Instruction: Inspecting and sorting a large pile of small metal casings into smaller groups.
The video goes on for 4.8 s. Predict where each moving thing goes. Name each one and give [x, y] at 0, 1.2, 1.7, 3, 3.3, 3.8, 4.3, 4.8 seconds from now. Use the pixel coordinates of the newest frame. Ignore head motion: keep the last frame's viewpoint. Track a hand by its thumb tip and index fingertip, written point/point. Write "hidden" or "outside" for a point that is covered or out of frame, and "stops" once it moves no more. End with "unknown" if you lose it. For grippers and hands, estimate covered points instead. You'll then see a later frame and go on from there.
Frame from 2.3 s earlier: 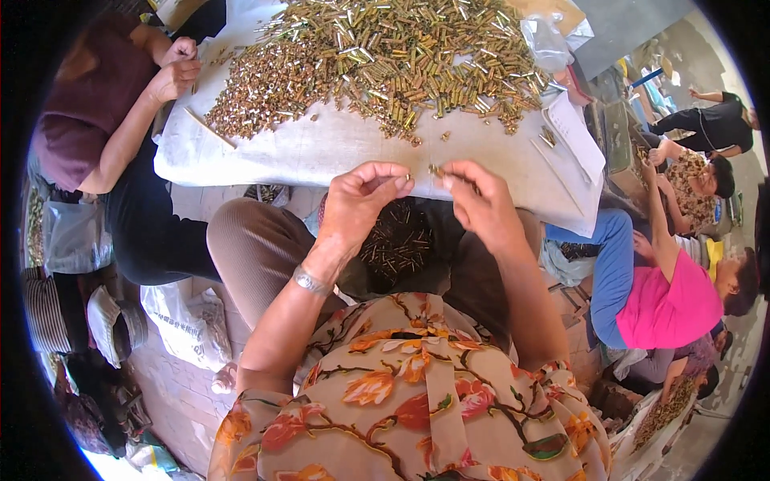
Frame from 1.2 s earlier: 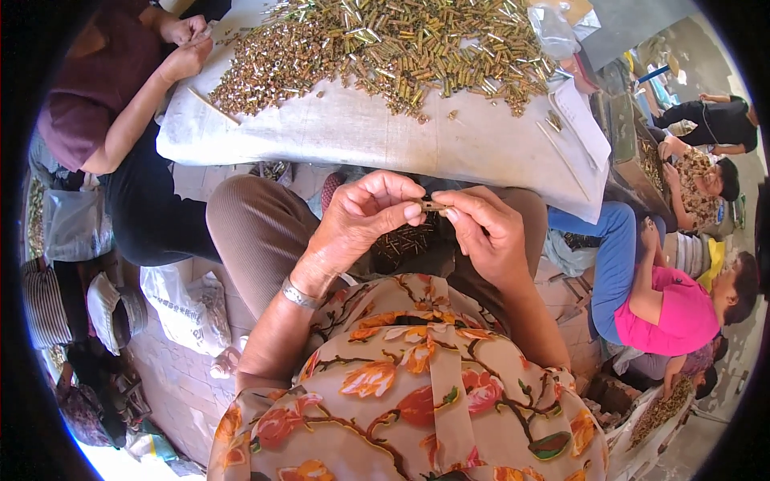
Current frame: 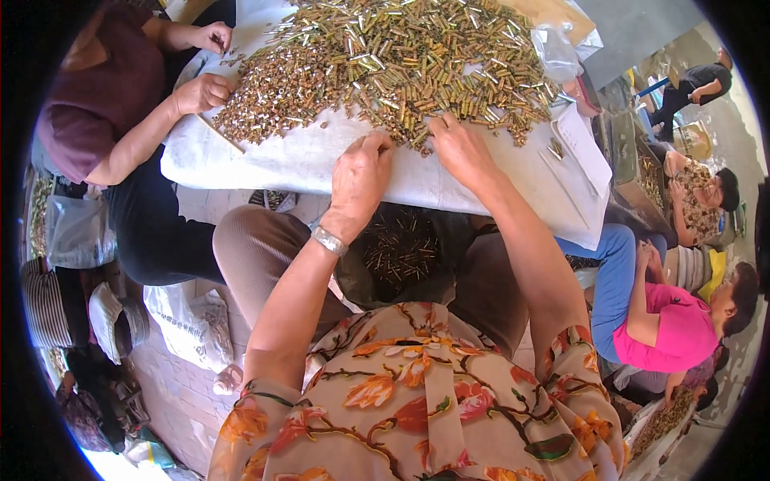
brass-colored casing: hidden [444, 233] [428, 258] hidden hidden hidden hidden hidden
brass-colored casing: hidden hidden hidden hidden hidden [449, 119] [459, 174] [459, 174]
left hand: [389, 151]/[385, 146] [417, 237]/[424, 225] [412, 258]/[420, 248] [388, 187]/[386, 173] [428, 164]/[426, 157] [419, 160]/[419, 151] [421, 151]/[420, 143] [414, 142]/[419, 137]
right hand: [436, 139]/[435, 128] [448, 238]/[452, 224] [444, 253]/[432, 248] [485, 222]/[455, 225] [462, 148]/[457, 140] [452, 127]/[457, 122] [464, 183]/[464, 173] [464, 184]/[464, 174]

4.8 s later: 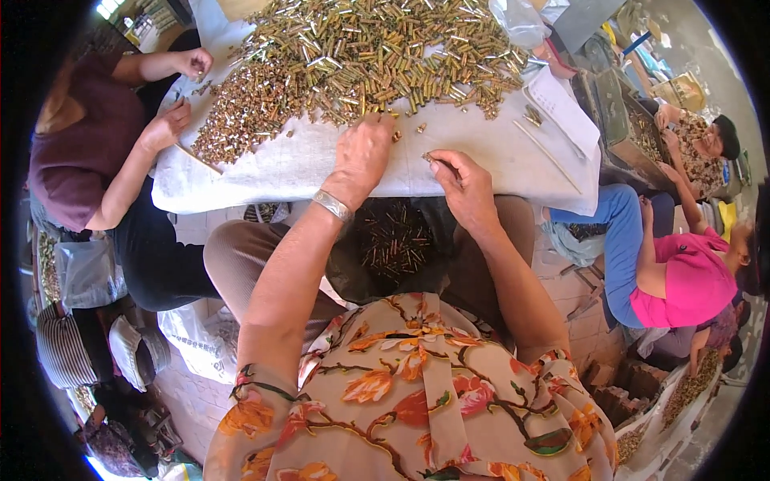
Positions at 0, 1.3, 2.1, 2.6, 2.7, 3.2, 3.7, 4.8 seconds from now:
brass-colored casing: [428, 158] [397, 213] hidden hidden hidden hidden hidden hidden
brass-colored casing: hidden hidden hidden [393, 116] [394, 129] [405, 208] [403, 222] hidden
left hand: [380, 134]/[384, 129] [383, 219]/[381, 201] [369, 161]/[360, 150] [366, 140]/[358, 134] [366, 141]/[357, 135] [380, 215]/[384, 196] [386, 230]/[378, 200] [370, 168]/[369, 156]
right hand: [435, 168]/[434, 157] [414, 219]/[408, 207] [431, 137]/[423, 148] [402, 124]/[402, 115] [403, 134]/[403, 126] [418, 218]/[412, 204] [420, 231]/[413, 217] [419, 161]/[412, 171]

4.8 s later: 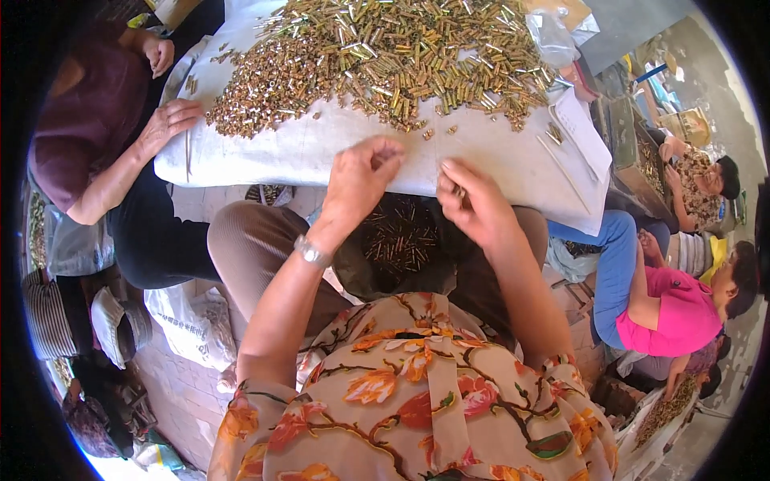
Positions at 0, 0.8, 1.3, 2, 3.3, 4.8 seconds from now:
brass-colored casing: hidden [427, 113] [430, 213] [433, 243] [412, 226] hidden
left hand: [398, 162]/[397, 150] [389, 139]/[391, 133] [409, 217]/[414, 206] [414, 239]/[423, 225] [391, 222]/[400, 221] [401, 176]/[402, 164]
right hand: [452, 162]/[442, 171] [433, 119]/[429, 113] [443, 222]/[438, 210] [450, 240]/[441, 230] [428, 229]/[414, 227] [420, 165]/[423, 166]

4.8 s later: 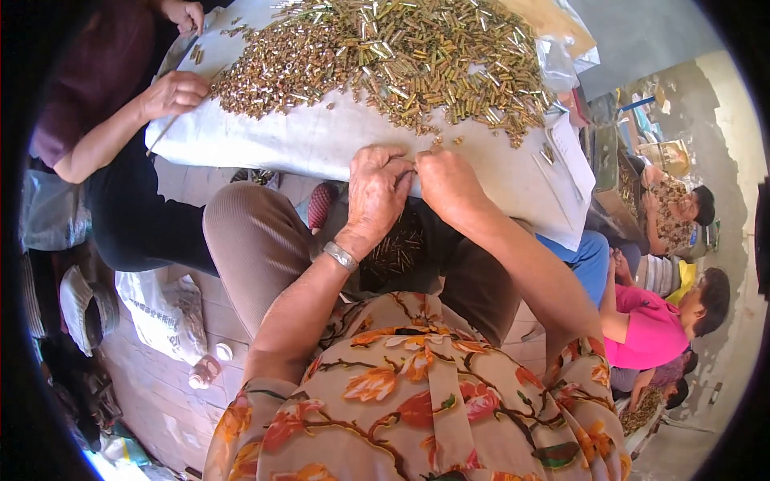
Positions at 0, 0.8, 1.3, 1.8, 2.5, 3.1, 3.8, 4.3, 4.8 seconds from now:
thin wooden stick: [551, 190] [551, 190] [551, 190] [551, 190] [551, 190] [459, 192] [444, 189] [444, 184] [498, 198]
brass-colored casing: hidden [425, 161] [430, 165] [436, 180] [413, 159] [418, 152] [425, 149] [441, 166] [420, 163]
left hand: [408, 178]/[410, 166] [404, 174]/[409, 158] [415, 179]/[416, 161] [425, 189]/[428, 173] [405, 154]/[411, 141] [412, 144]/[418, 131] [423, 143]/[431, 131] [433, 155]/[442, 140] [413, 152]/[418, 145]
right hand: [426, 169]/[428, 170] [435, 161]/[436, 164] [437, 163]/[435, 167] [450, 180]/[438, 178] [509, 188]/[511, 174] [488, 230]/[487, 207] [467, 229]/[465, 205] [462, 225]/[460, 202] [515, 224]/[513, 208]

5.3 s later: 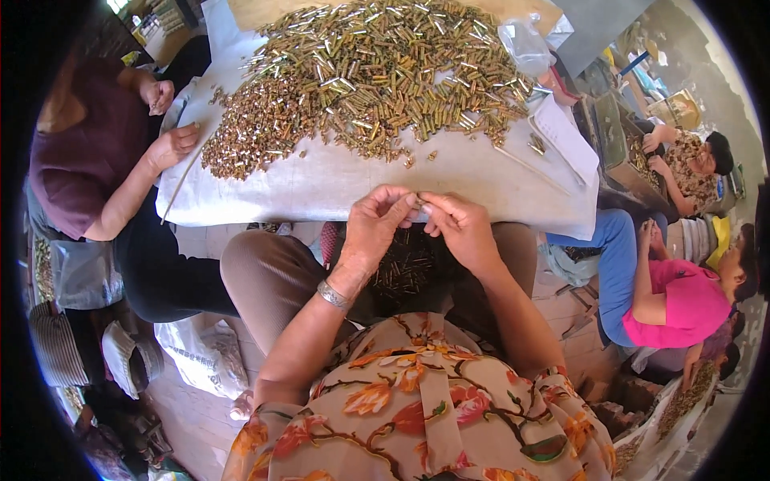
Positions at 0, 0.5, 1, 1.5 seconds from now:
brass-colored casing: [419, 201] [436, 189] [424, 225] [416, 234]
left hand: [410, 200]/[409, 192] [402, 169]/[404, 164] [403, 225]/[404, 214] [400, 238]/[394, 218]
right hand: [430, 211]/[424, 194] [442, 199]/[437, 187] [437, 230]/[428, 219] [428, 237]/[419, 226]

